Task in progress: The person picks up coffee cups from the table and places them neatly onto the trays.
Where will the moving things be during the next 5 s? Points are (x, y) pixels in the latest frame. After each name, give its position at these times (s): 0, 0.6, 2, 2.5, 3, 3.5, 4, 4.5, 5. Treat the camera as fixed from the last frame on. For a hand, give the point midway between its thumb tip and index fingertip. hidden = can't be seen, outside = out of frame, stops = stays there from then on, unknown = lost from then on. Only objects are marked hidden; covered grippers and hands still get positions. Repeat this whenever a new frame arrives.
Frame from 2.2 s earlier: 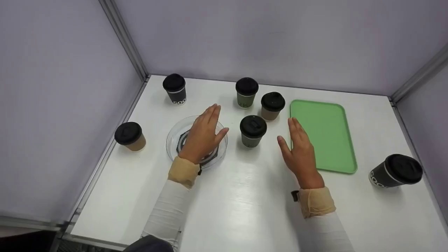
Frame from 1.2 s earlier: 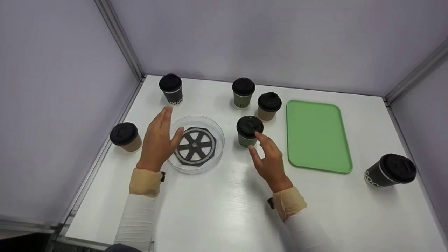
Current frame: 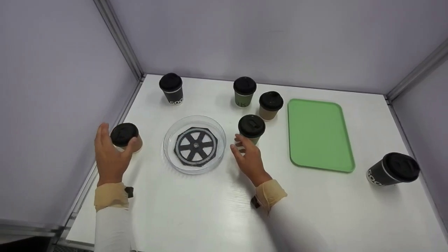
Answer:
brown paper coffee cup with black lid: (127, 137) (127, 137) (128, 136) (130, 135) (132, 127) (137, 123) (144, 126) (148, 130) (156, 133)
left hand: (123, 130) (121, 134) (126, 133) (129, 132) (132, 124) (139, 121) (145, 122) (148, 126) (155, 128)

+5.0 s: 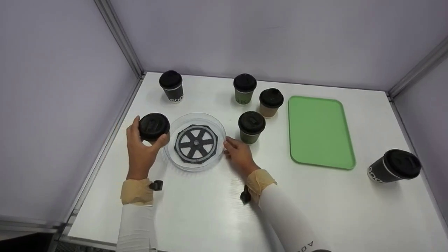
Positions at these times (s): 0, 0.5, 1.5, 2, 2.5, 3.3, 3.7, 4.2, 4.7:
brown paper coffee cup with black lid: (155, 130) (163, 132) (172, 135) (180, 138) (187, 142) (190, 145) stops
left hand: (155, 125) (166, 127) (175, 130) (184, 134) (191, 139) (194, 142) stops

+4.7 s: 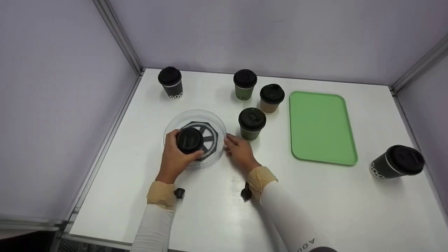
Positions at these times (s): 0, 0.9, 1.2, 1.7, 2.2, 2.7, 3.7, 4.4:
left hand: (194, 140) (193, 140) (193, 140) (193, 140) (191, 140) (182, 133) (162, 123) (164, 127)

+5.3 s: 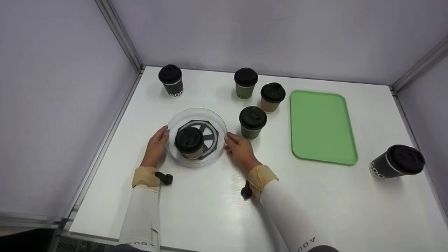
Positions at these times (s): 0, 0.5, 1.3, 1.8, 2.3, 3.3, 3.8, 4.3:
brown paper coffee cup with black lid: (190, 143) (190, 143) (190, 143) (190, 143) (188, 143) (184, 142) (182, 141) (181, 140)

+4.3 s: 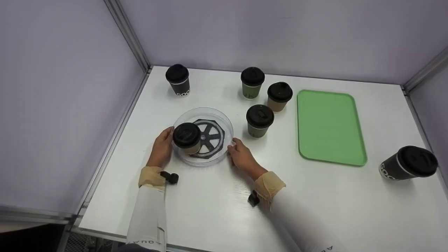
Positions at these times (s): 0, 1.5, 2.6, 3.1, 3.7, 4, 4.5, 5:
brown paper coffee cup with black lid: (188, 139) (186, 138) (185, 131) (185, 131) (185, 131) (184, 130) (185, 127) (186, 123)
right hand: (231, 140) (232, 132) (230, 144) (233, 127) (233, 127) (233, 130) (232, 137) (228, 145)

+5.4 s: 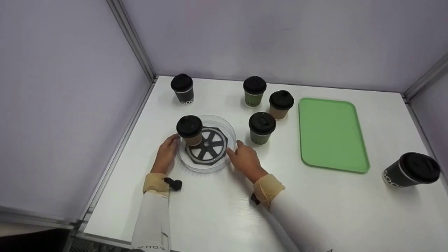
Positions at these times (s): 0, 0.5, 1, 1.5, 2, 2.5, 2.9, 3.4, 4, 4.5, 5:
brown paper coffee cup with black lid: (190, 130) (190, 130) (191, 129) (193, 126) (197, 124) (197, 123) (197, 123) (198, 123) (200, 123) stops
right hand: (232, 144) (236, 134) (235, 138) (234, 143) (232, 149) (235, 139) (235, 136) (235, 138) (234, 149) stops

